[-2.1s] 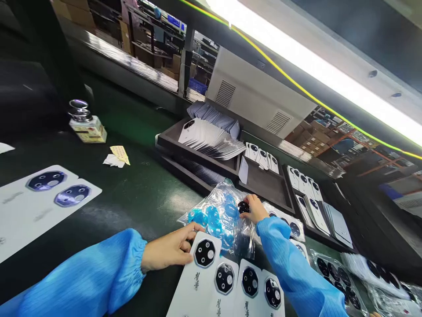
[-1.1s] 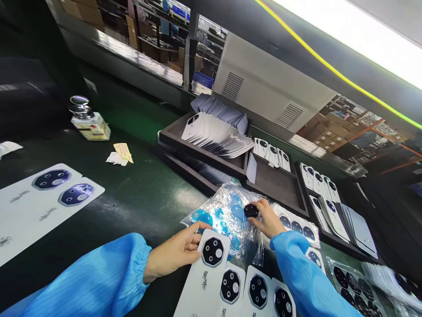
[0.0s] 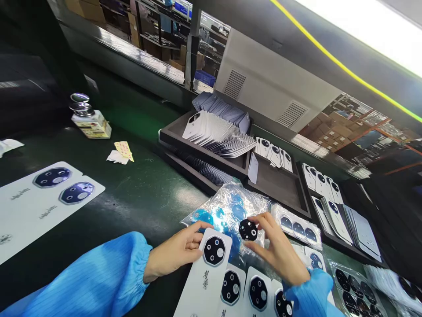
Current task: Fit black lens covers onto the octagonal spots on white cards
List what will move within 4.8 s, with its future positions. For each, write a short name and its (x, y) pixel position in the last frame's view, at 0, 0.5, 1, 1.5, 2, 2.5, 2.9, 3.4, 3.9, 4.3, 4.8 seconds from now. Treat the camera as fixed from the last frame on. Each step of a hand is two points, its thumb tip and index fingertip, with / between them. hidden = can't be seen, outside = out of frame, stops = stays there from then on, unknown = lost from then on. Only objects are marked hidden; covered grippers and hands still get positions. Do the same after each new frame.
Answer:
black octagonal lens cover: (248, 230) (218, 255) (217, 254) (218, 256) (220, 253) (221, 253) (220, 255) (219, 253) (214, 260) (211, 261) (215, 265)
white card with octagonal spot: (206, 281) (208, 283) (208, 283) (208, 285) (208, 282) (207, 282) (205, 283) (205, 282) (201, 291) (194, 287) (206, 296)
left hand: (211, 256)/(214, 232) (208, 262)/(220, 233) (208, 262)/(220, 232) (210, 261)/(219, 234) (221, 243)/(220, 229) (224, 242)/(222, 228) (222, 244)/(222, 229) (222, 241)/(220, 227) (215, 274)/(219, 239) (224, 243)/(214, 245) (226, 249)/(215, 247)
right hand: (247, 239)/(245, 222) (224, 268)/(218, 243) (221, 266)/(217, 242) (222, 270)/(217, 244) (222, 268)/(219, 239) (226, 263)/(225, 238) (222, 263)/(224, 239) (233, 251)/(229, 247) (231, 256)/(229, 263) (227, 258)/(221, 261) (227, 256)/(229, 260)

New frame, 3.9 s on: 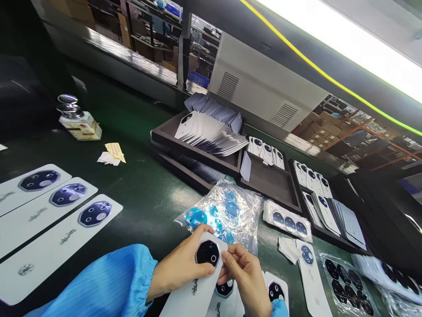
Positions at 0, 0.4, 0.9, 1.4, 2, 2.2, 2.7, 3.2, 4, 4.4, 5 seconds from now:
black octagonal lens cover: (207, 254) (203, 255) (207, 258) (211, 253) (203, 261) (195, 233) (266, 153) hidden hidden hidden hidden
white card with octagonal spot: (194, 285) (188, 281) (199, 290) (200, 285) (194, 288) (193, 264) (262, 164) (247, 168) stops
clear sheet of six black lens covers: (289, 223) (289, 223) (289, 223) (289, 223) (289, 223) (289, 223) hidden hidden (285, 223) (284, 224) (329, 221)
left hand: (208, 267)/(212, 234) (216, 237)/(207, 240) (217, 242)/(207, 241) (209, 265)/(212, 236) (217, 244)/(208, 243) (208, 214)/(201, 221) (211, 303)/(229, 270) (212, 312)/(228, 271) (225, 298)/(242, 277) (220, 293)/(242, 281) (213, 276)/(232, 270)
right hand: (222, 247)/(221, 256) (218, 250)/(213, 255) (218, 247)/(221, 253) (223, 243)/(226, 253) (217, 245)/(214, 254) (204, 263)/(208, 261) (263, 162)/(266, 163) (246, 162)/(250, 164) (278, 226)/(279, 220) (279, 229)/(278, 224) (318, 214)/(318, 214)

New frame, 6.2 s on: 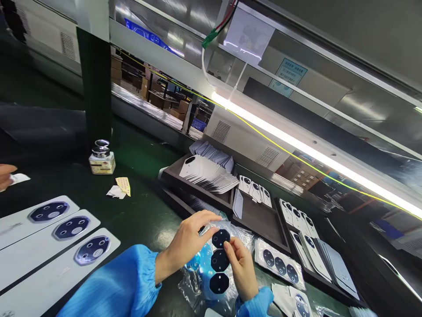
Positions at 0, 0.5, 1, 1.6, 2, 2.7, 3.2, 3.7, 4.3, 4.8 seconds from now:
clear sheet of six black lens covers: (220, 261) (221, 262) (221, 262) (206, 258) (210, 252) (216, 258) (234, 257) (244, 269) (232, 254) (231, 253)
left hand: (217, 226)/(222, 220) (221, 227)/(225, 230) (222, 223)/(222, 229) (221, 220)/(224, 231) (220, 214)/(220, 220) (227, 221)/(224, 226) (214, 258)/(206, 250) (230, 239)/(227, 235) (226, 220)/(227, 225) (232, 226)/(230, 227)
right hand: (225, 240)/(223, 250) (225, 241)/(225, 252) (225, 241)/(223, 249) (233, 232)/(226, 218) (237, 222)/(235, 229) (240, 233)/(238, 233) (254, 239)/(251, 244) (261, 272)/(259, 269) (242, 244)/(243, 242) (227, 219)/(225, 226)

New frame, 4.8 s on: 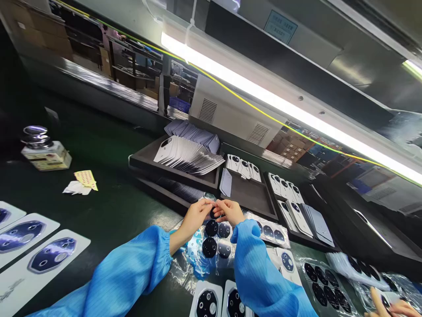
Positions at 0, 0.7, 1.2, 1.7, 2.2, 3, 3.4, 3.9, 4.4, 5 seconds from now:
right hand: (213, 198)/(212, 205) (213, 205)/(216, 208) (212, 204)/(215, 208) (212, 205)/(212, 208) (212, 205)/(213, 209) (213, 206)/(215, 209) (215, 207)/(215, 209) (212, 202)/(212, 208) stops

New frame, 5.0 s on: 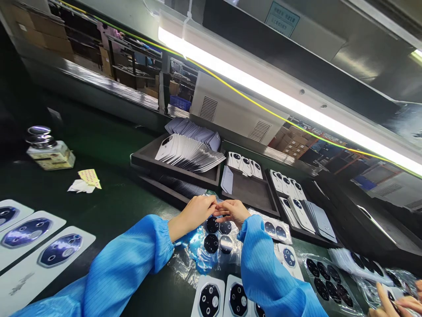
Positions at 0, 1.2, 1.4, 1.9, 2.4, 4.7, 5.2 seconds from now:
clear protective film: hidden hidden hidden (217, 211) (219, 214) outside (187, 261)
right hand: (213, 201)/(215, 207) (213, 203)/(214, 207) (214, 207)/(215, 211) (217, 215)/(220, 216) (229, 231)/(222, 230) outside unknown

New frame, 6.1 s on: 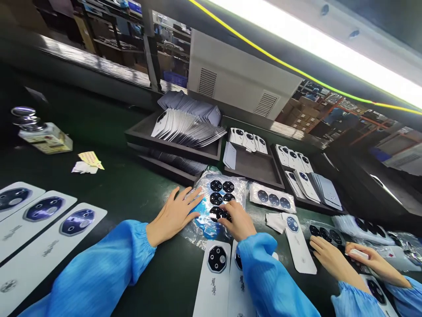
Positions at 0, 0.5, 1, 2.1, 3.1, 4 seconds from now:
clear protective film: hidden hidden hidden (168, 193) hidden (170, 206)
left hand: (198, 210)/(204, 195) (201, 217)/(207, 207) (202, 221)/(207, 210) (157, 184)/(170, 179) (190, 217)/(197, 198) (166, 199)/(173, 195)
right hand: (220, 220)/(218, 208) (216, 220)/(215, 207) (217, 222)/(213, 208) (215, 224)/(211, 204) (229, 238)/(225, 225) (215, 227)/(213, 210)

